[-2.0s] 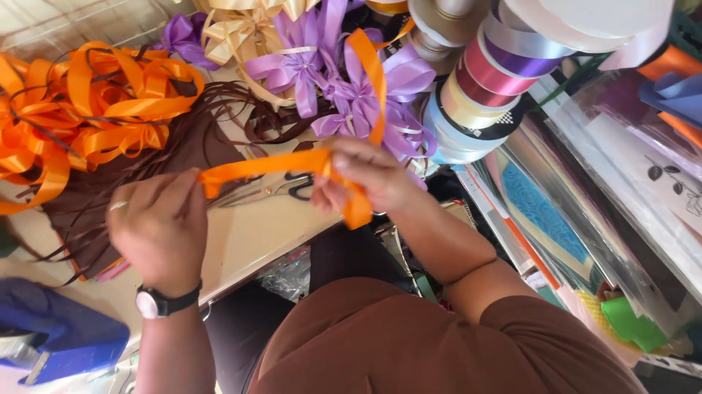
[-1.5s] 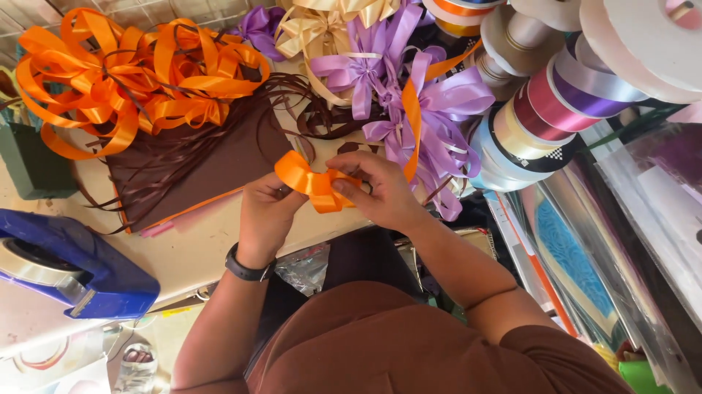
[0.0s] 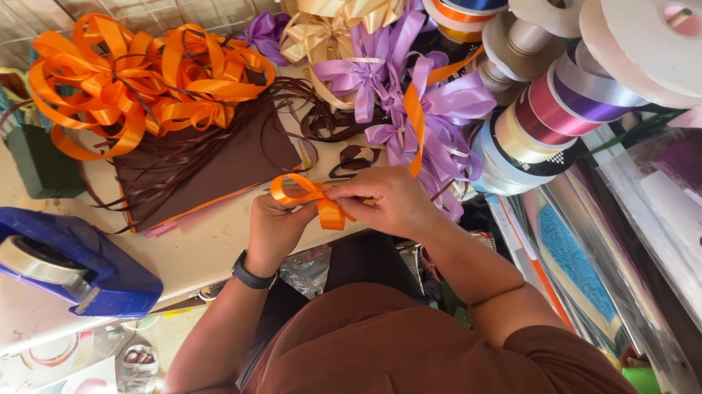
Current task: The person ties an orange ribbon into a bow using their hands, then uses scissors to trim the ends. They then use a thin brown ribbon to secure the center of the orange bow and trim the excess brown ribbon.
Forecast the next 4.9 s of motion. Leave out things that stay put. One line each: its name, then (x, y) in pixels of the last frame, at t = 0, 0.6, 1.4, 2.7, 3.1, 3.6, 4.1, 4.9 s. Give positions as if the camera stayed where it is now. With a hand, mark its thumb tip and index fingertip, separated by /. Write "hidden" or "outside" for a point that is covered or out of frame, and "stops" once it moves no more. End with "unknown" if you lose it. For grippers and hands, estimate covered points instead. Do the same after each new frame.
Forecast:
orange satin ribbon bow: (318, 197) (332, 213) (294, 181) (307, 218) (189, 195) (137, 186) (175, 171) (271, 190)
left hand: (332, 200)/(325, 191) (341, 214)/(334, 205) (310, 190)/(305, 183) (309, 224)/(302, 217) (166, 199)/(171, 201) (97, 198)/(103, 183) (166, 176)/(174, 165) (282, 198)/(275, 198)
right hand: (341, 196)/(328, 193) (337, 206)/(335, 187) (320, 162)/(294, 155) (378, 138)/(384, 112) (515, 115)/(530, 100) (306, 244)/(287, 242) (321, 190)/(320, 216) (281, 190)/(279, 184)

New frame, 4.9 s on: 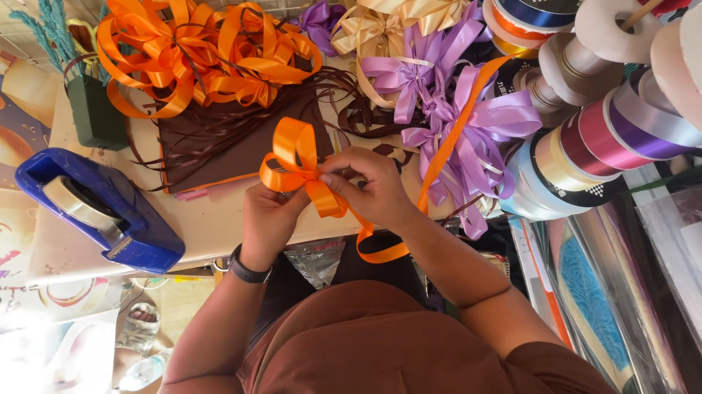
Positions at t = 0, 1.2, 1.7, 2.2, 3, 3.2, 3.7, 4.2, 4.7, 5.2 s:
orange satin ribbon bow: (307, 175) (310, 170) (307, 157) (308, 168) (312, 199) (305, 209) (240, 196) (279, 198) (310, 212) (324, 208)
left hand: (315, 185)/(308, 184) (319, 188)/(325, 174) (318, 164)/(317, 151) (325, 174)/(316, 162) (317, 211)/(317, 207) (306, 223)/(304, 218) (241, 209)/(251, 202) (285, 207)/(286, 206) (319, 218)/(313, 215) (321, 214)/(324, 210)
right hand: (317, 176)/(317, 170) (359, 157)/(337, 151) (321, 164)/(327, 140) (331, 173)/(318, 155) (372, 147)/(338, 154) (384, 129)/(350, 127) (560, 81)/(569, 76) (340, 248)/(333, 247) (326, 215)/(320, 222) (364, 174)/(350, 154)

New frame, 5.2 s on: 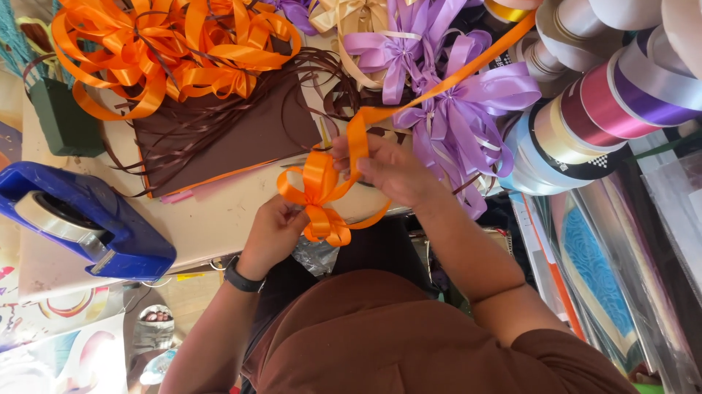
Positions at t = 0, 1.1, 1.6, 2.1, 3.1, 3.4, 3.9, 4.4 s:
orange satin ribbon bow: (316, 201) (284, 199) (295, 199) (263, 194) (197, 218) (224, 205) (195, 214) (243, 179)
black-handled scissors: (302, 163) (302, 163) (302, 163) (343, 168) (260, 223) (268, 218) (332, 183) (332, 183)
left hand: (313, 207)/(316, 203) (291, 215)/(286, 202) (302, 215)/(291, 203) (267, 198)/(262, 200) (215, 215)/(212, 215) (225, 225)/(226, 219) (197, 221)/(193, 211) (253, 201)/(253, 191)
right hand: (355, 164)/(339, 143) (303, 210)/(299, 210) (318, 218)/(306, 221) (371, 175)/(366, 154) (294, 241)/(304, 214) (299, 231)/(318, 213) (322, 156)/(320, 142) (260, 197)/(256, 193)

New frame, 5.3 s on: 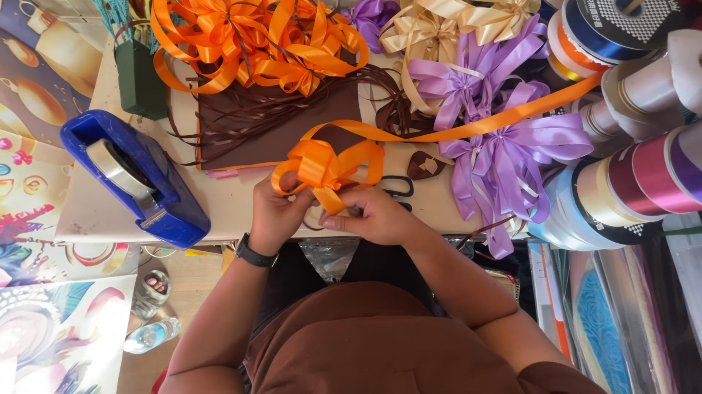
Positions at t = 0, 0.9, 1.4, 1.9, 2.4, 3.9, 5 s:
orange satin ribbon bow: (326, 172) (323, 168) (342, 210) (340, 209) (361, 232) (371, 271) (352, 239)
thin brown ribbon strip: (320, 222) (327, 213) (357, 215) (357, 218) (370, 230) (406, 188) (348, 189)
left hand: (323, 183)/(314, 183) (323, 182)/(315, 175) (344, 220)/(350, 205) (338, 213)/(345, 205) (357, 240)/(364, 227) (367, 263)/(369, 256) (334, 213)/(351, 208)
right hand: (318, 222)/(335, 228) (345, 223)/(339, 171) (351, 200)/(353, 201) (366, 214)/(344, 214) (369, 213)/(377, 212) (440, 99)/(420, 113) (363, 197)/(363, 193)

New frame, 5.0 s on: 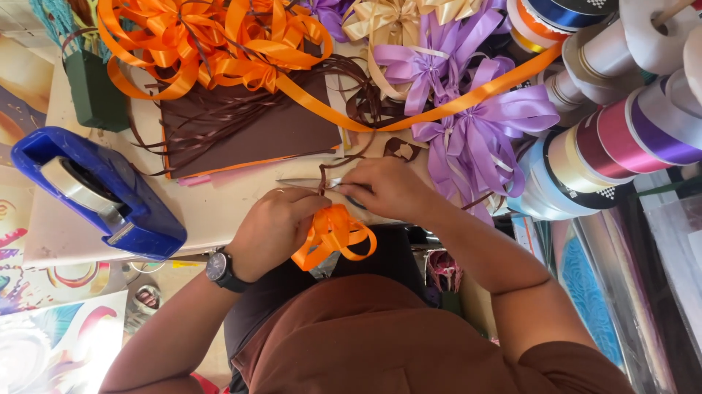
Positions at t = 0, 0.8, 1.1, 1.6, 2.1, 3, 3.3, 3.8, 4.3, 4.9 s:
orange satin ribbon bow: (332, 234) (342, 256) (343, 255) (346, 254) (351, 264) (353, 263) (354, 269) (361, 271) (341, 252) (320, 255)
thin brown ribbon strip: (324, 184) (315, 196) (324, 200) (314, 201) (342, 212) (344, 208) (343, 206) (352, 213) (343, 203) (345, 212)
left hand: (311, 210)/(329, 203) (333, 226)/(340, 230) (331, 228)/(337, 233) (333, 225)/(335, 233) (341, 232)/(350, 238) (347, 230)/(351, 237) (348, 238)/(358, 242) (356, 237)/(364, 242) (334, 222)/(341, 226) (310, 230)/(319, 220)
right hand: (339, 191)/(340, 187) (317, 209)/(308, 198) (324, 200)/(320, 195) (325, 214)/(313, 199) (335, 207)/(340, 219) (347, 200)/(350, 213) (346, 211)/(343, 211) (358, 217)/(353, 224) (370, 210)/(365, 213) (387, 167)/(379, 179)

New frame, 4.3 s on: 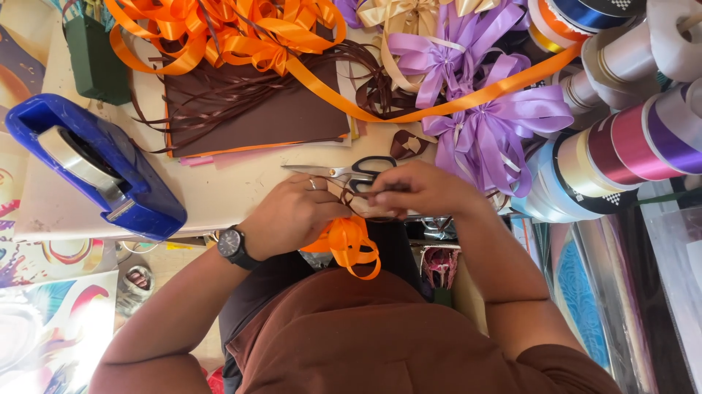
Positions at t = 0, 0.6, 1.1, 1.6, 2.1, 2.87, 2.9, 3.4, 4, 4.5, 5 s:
orange satin ribbon bow: (348, 241) (326, 243) (353, 211) (344, 234) (359, 209) (354, 216) (354, 216) (354, 218) (345, 221) (343, 191) (341, 180)
thin brown ribbon strip: (351, 192) (354, 200) (296, 212) (299, 190) (302, 167) (324, 169) (324, 170) (323, 171) (309, 159) (328, 188) (322, 165)
left hand: (342, 211)/(349, 214) (317, 216)/(328, 207) (306, 168)/(330, 193) (310, 198)/(325, 202) (296, 177)/(307, 156) (318, 189)/(321, 183) (318, 189)/(321, 184) (313, 194)/(321, 189) (314, 173)/(321, 181) (321, 177)/(321, 185) (323, 177)/(330, 182)
right hand: (378, 200)/(372, 203) (399, 157)/(389, 169) (356, 209)/(353, 206) (357, 209)/(355, 208) (393, 223)/(389, 220) (416, 253)/(407, 248) (416, 254)/(407, 249) (419, 257)/(407, 251) (367, 206)/(349, 196) (358, 209)/(334, 209) (358, 198)/(337, 187)

